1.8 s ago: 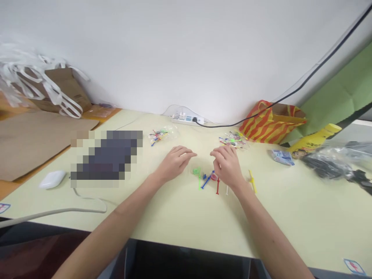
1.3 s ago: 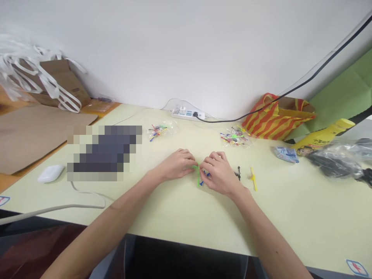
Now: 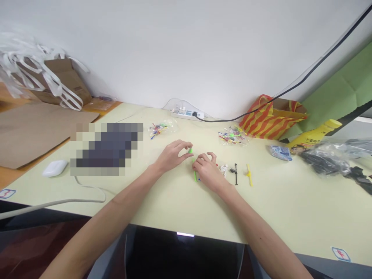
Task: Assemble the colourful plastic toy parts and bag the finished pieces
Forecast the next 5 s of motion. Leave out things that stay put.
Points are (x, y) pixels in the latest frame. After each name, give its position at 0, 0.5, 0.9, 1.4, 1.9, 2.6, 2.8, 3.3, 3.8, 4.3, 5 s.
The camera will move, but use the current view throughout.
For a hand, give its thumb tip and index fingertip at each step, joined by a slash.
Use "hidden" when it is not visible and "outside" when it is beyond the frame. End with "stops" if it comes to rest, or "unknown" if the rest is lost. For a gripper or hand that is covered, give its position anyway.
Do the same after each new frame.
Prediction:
green plastic arrow stick: (196, 174) (199, 168) (199, 157) (199, 159) (200, 161) (202, 156) (200, 159) (200, 160) (201, 162) (203, 163) (200, 156)
green suction cup piece: (190, 150) (191, 149) (192, 148) (198, 154) (199, 155) (199, 157) (199, 157) (199, 158) (200, 158) (201, 161) (198, 152)
left hand: (192, 154)/(193, 147) (192, 152)/(194, 148) (193, 153)/(195, 146) (196, 158)/(200, 153) (196, 160)/(200, 156) (197, 161)/(201, 157) (197, 162)/(201, 157) (197, 161)/(202, 156) (198, 162)/(202, 158) (200, 164)/(204, 160) (196, 157)/(199, 150)
right hand: (198, 167)/(194, 170) (198, 160)/(195, 163) (199, 159)/(199, 159) (199, 159)/(202, 155) (200, 158)/(202, 155) (201, 157)/(203, 156) (201, 158)/(202, 157) (201, 158)/(201, 158) (201, 159)/(202, 160) (203, 162)/(205, 163) (208, 155)/(208, 160)

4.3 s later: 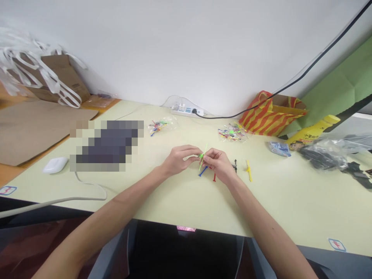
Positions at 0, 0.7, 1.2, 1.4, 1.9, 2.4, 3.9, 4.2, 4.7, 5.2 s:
green plastic arrow stick: (203, 157) (200, 151) (194, 156) (194, 161) (193, 166) stops
green suction cup piece: (201, 156) (198, 147) (193, 155) (193, 157) stops
blue plastic arrow stick: (203, 170) (203, 170) (203, 170) (203, 170) (203, 170) (205, 172) (200, 163) stops
left hand: (200, 159)/(204, 156) (196, 153)/(198, 146) (192, 158)/(194, 155) (191, 159)/(195, 157) (198, 161)/(201, 154) (200, 166)/(205, 164) (203, 161)/(206, 158) stops
right hand: (203, 157)/(205, 159) (208, 150)/(208, 155) (209, 157)/(210, 159) (204, 166)/(206, 163) (202, 168)/(204, 164) (208, 169)/(205, 171) (207, 158)/(204, 162) stops

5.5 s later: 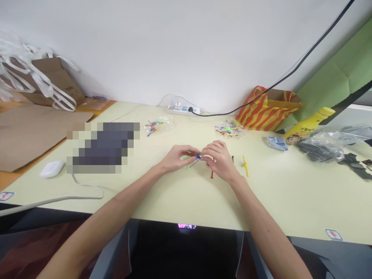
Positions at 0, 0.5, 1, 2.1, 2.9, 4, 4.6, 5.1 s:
blue plastic arrow stick: (195, 162) (195, 163) (195, 164) (194, 151) (193, 160) (190, 166) stops
blue suction cup piece: (198, 157) (198, 158) (197, 160) (193, 150) (193, 157) hidden (193, 159) (193, 159)
red suction cup piece: (209, 164) (209, 164) (209, 164) (209, 164) (208, 162) (199, 155) (195, 151) (194, 150)
left hand: (198, 159)/(201, 156) (198, 160)/(199, 158) (198, 162)/(199, 160) (195, 153)/(195, 149) (197, 161)/(197, 159) (198, 161)/(203, 161) (195, 154)/(197, 151) (194, 153)/(197, 150)
right hand: (201, 157)/(200, 157) (201, 158)/(200, 161) (201, 159)/(200, 162) (210, 150)/(208, 152) (206, 164)/(209, 163) (203, 164)/(198, 157) (208, 159)/(207, 158) (210, 165)/(212, 167)

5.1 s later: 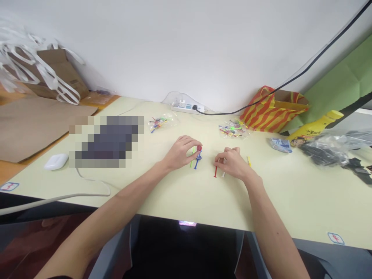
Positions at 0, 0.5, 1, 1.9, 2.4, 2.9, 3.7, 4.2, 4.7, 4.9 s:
red plastic arrow stick: (216, 168) (216, 166) (216, 164) (211, 155) stops
red suction cup piece: (199, 148) (199, 148) (200, 148) (203, 152) (205, 155) stops
left hand: (199, 152)/(202, 148) (199, 152)/(202, 149) (200, 152)/(202, 149) (203, 156)/(205, 152) (203, 158)/(206, 154) (203, 160)/(206, 155) (205, 157)/(208, 154) stops
right hand: (214, 163)/(216, 166) (216, 165)/(215, 168) (217, 161)/(215, 166) (208, 156)/(210, 153) (205, 159)/(207, 158) (207, 157)/(208, 157) stops

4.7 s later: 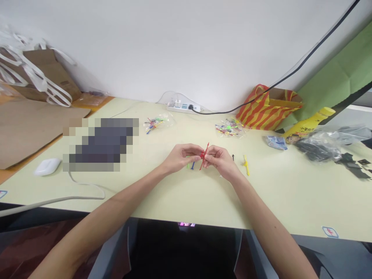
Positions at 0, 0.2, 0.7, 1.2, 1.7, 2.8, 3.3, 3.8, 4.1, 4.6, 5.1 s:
white suction cup piece: hidden hidden hidden hidden hidden (220, 159) (220, 160) (220, 160) (218, 155) (207, 160) (204, 159)
left hand: (202, 159)/(204, 153) (202, 159)/(204, 153) (202, 161)/(204, 152) (202, 163)/(204, 153) (203, 164)/(204, 155) (205, 161)/(205, 157) (204, 163)/(202, 157) (202, 161)/(198, 157) (203, 162)/(201, 151) (206, 168)/(208, 162) (204, 164)/(207, 159)
right hand: (204, 157)/(206, 157) (204, 157)/(206, 158) (204, 157)/(206, 158) (202, 157)/(204, 160) (201, 158)/(203, 161) (218, 152)/(221, 154) (218, 159)/(217, 158) (219, 158)/(220, 160) (218, 154)/(219, 156) (206, 163)/(207, 151) (219, 160)/(223, 162)

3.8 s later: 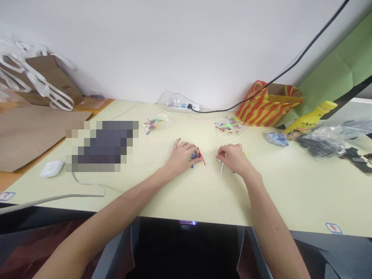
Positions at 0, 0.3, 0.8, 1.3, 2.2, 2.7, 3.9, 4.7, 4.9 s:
white plastic arrow stick: (222, 168) (222, 168) (222, 168) (222, 168) (218, 167) (218, 166) (212, 154) (208, 149) (210, 149)
white suction cup piece: (219, 158) (217, 153) (205, 158) (203, 158) (201, 155) (202, 154) (203, 153) stops
left hand: (201, 160)/(197, 156) (202, 160)/(200, 150) (205, 166)/(207, 161) (202, 163)/(206, 157) (200, 158)/(204, 156) (199, 157)/(205, 156) (201, 157)/(205, 154) stops
right hand: (218, 156)/(220, 158) (216, 152)/(218, 154) (204, 161)/(205, 149) (218, 158)/(222, 160) (218, 163)/(216, 167) (216, 163)/(215, 166) (216, 161)/(213, 160) (209, 154)/(207, 154) (208, 153)/(208, 153)

